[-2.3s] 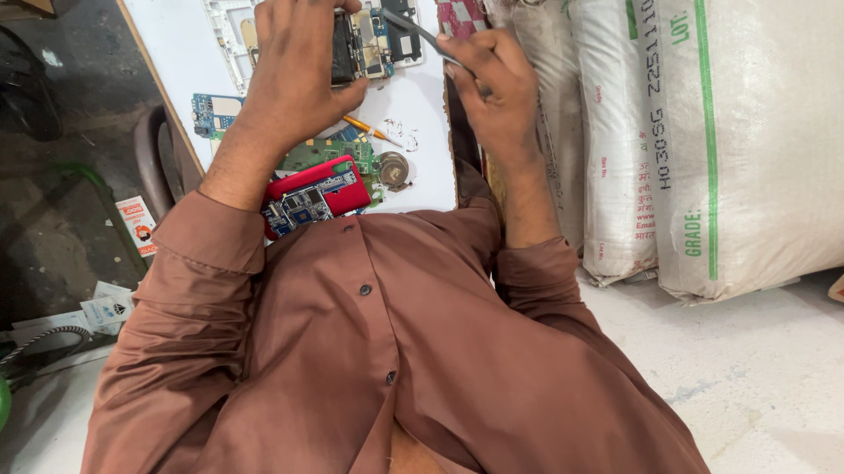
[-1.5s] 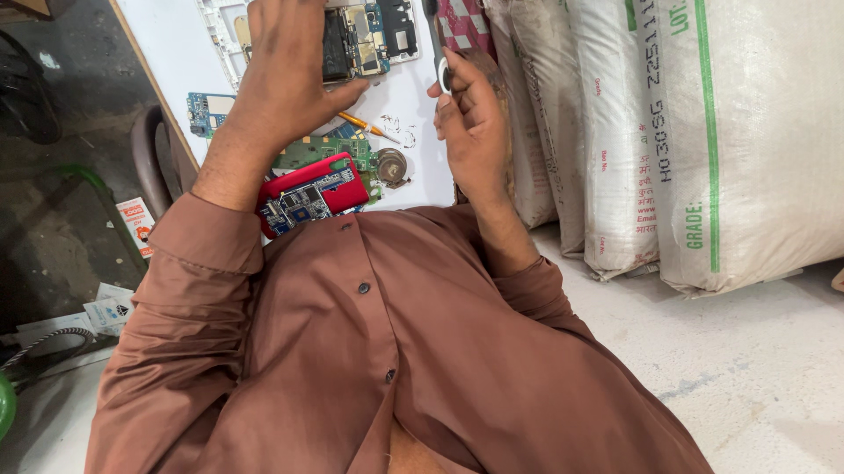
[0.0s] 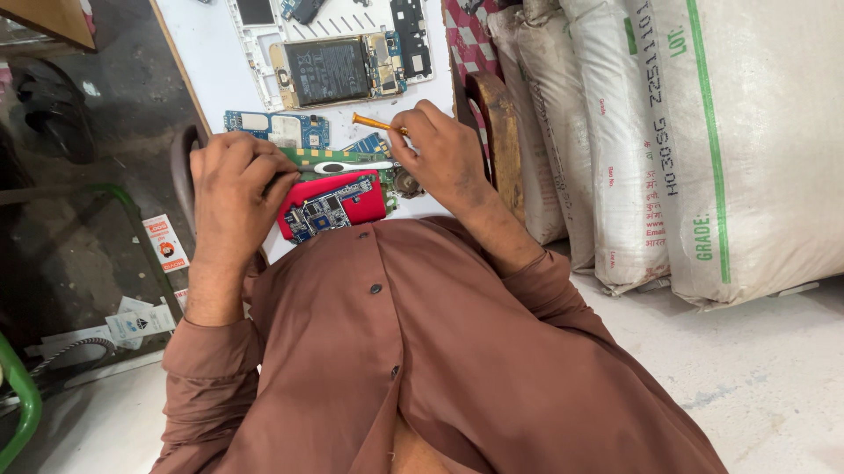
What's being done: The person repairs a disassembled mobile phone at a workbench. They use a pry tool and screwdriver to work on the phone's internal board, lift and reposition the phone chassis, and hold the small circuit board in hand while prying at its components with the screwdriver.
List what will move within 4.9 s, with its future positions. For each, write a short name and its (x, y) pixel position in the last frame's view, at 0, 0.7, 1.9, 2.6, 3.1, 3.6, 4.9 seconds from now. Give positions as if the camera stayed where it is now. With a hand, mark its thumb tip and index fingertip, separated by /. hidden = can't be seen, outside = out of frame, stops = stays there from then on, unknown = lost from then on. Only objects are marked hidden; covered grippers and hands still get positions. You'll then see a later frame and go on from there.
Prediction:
yellow screwdriver: (381, 125) (435, 147) (415, 120) (414, 118) (388, 100) (381, 94) (378, 86)
left hand: (295, 176)/(287, 168) (306, 169)/(294, 142) (347, 101)/(326, 35) (346, 102)/(322, 36) (345, 101)/(320, 34) (343, 101)/(318, 35) (344, 107)/(320, 42)
right hand: (392, 134)/(399, 131) (427, 146)/(432, 138) (415, 129)/(415, 112) (411, 128)/(413, 114) (396, 129)/(392, 102) (396, 128)/(384, 96) (386, 123)/(381, 86)

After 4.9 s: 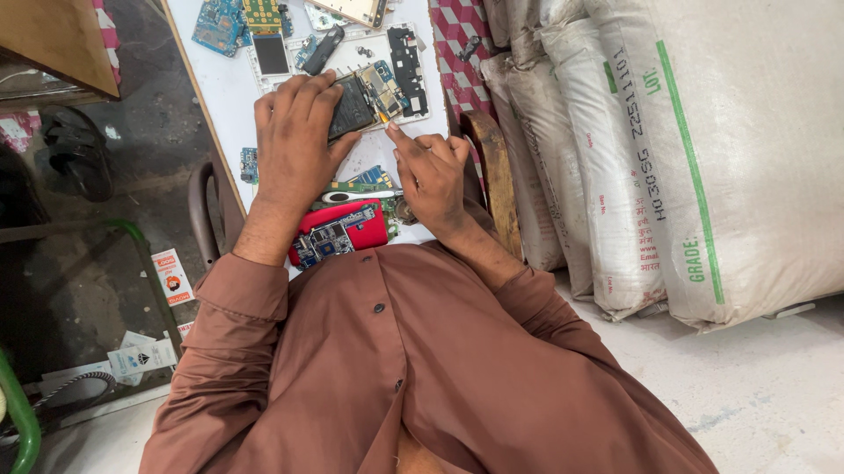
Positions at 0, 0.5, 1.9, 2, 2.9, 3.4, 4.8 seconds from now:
yellow screwdriver: (388, 122) (385, 118) (388, 119) (389, 118) (406, 110) (432, 121) (426, 130)
opened phone chassis with battery and board: (348, 105) (351, 104) (353, 111) (354, 111) (354, 110) (358, 112) (368, 109)
left hand: (357, 141)/(338, 87) (360, 138)/(341, 86) (360, 148)/(343, 94) (361, 147)/(344, 95) (362, 148)/(344, 96) (365, 149)/(347, 97) (383, 145)/(369, 85)
right hand: (394, 154)/(391, 122) (395, 149)/(388, 120) (399, 155)/(391, 119) (395, 151)/(390, 112) (417, 144)/(414, 108) (442, 149)/(434, 126) (432, 161)/(424, 140)

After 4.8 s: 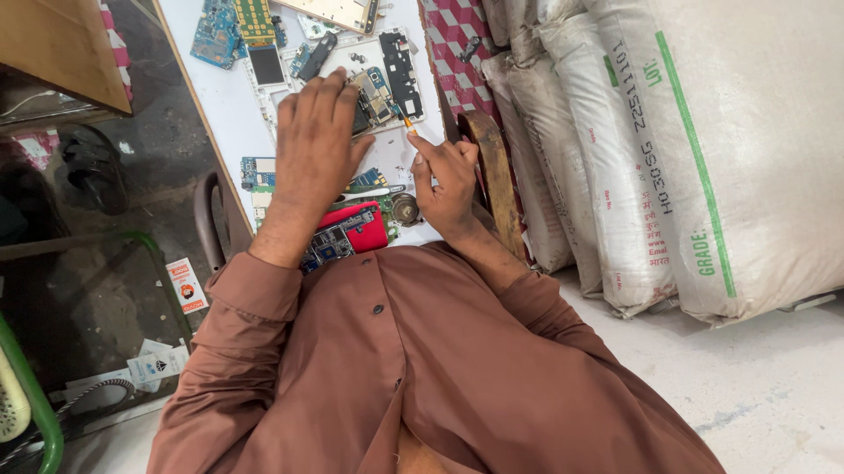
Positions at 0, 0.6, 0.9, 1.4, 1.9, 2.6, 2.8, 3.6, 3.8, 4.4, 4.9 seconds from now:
yellow screwdriver: (410, 126) (411, 77) (386, 77) (381, 85) (388, 85) (385, 88) (384, 91) (385, 90) (389, 89) (387, 97) (394, 95)
opened phone chassis with battery and board: (353, 108) (368, 94) (349, 94) (344, 97) (349, 96) (350, 93) (350, 95) (352, 96) (354, 100) (355, 101) (360, 104)
left hand: (370, 143)/(352, 85) (386, 117)/(364, 53) (378, 112)/(352, 51) (374, 118)/(344, 52) (377, 117)/(352, 53) (379, 110)/(355, 45) (380, 113)/(356, 57) (380, 114)/(359, 68) (378, 121)/(360, 74) (380, 120)/(363, 75) (382, 123)/(367, 77)
right hand: (418, 156)/(408, 136) (414, 116)/(399, 82) (396, 115)/(375, 80) (395, 118)/(368, 85) (398, 117)/(378, 88) (396, 117)/(373, 89) (395, 119)/(372, 92) (398, 119)/(377, 94) (402, 118)/(383, 94) (398, 119)/(378, 100) (407, 119)/(385, 100)

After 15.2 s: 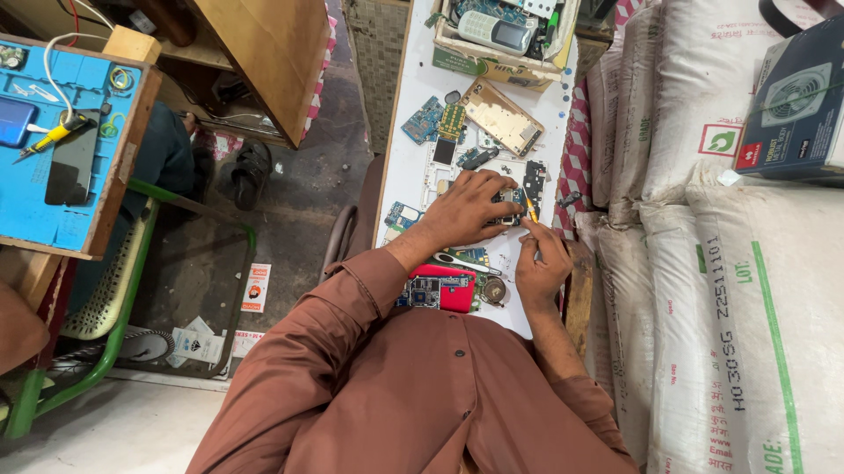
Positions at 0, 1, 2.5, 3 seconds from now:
yellow screwdriver: (533, 212) (536, 206) (548, 219) (559, 235)
opened phone chassis with battery and board: (506, 204) (509, 199) (512, 212) (516, 225)
right hand: (533, 229)/(524, 211) (537, 225)/(528, 207) (551, 228)/(552, 210) (563, 241)/(562, 221)

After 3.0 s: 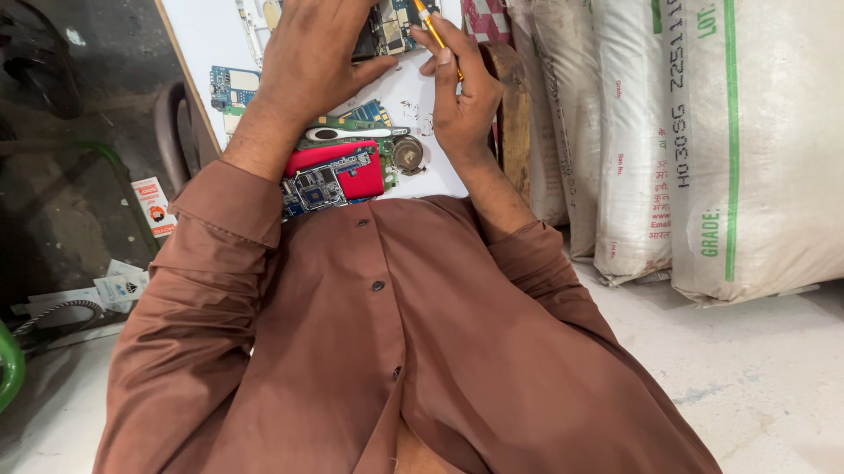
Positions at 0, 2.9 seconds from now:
right hand: (441, 41)/(433, 4) (419, 11)/(425, 11)

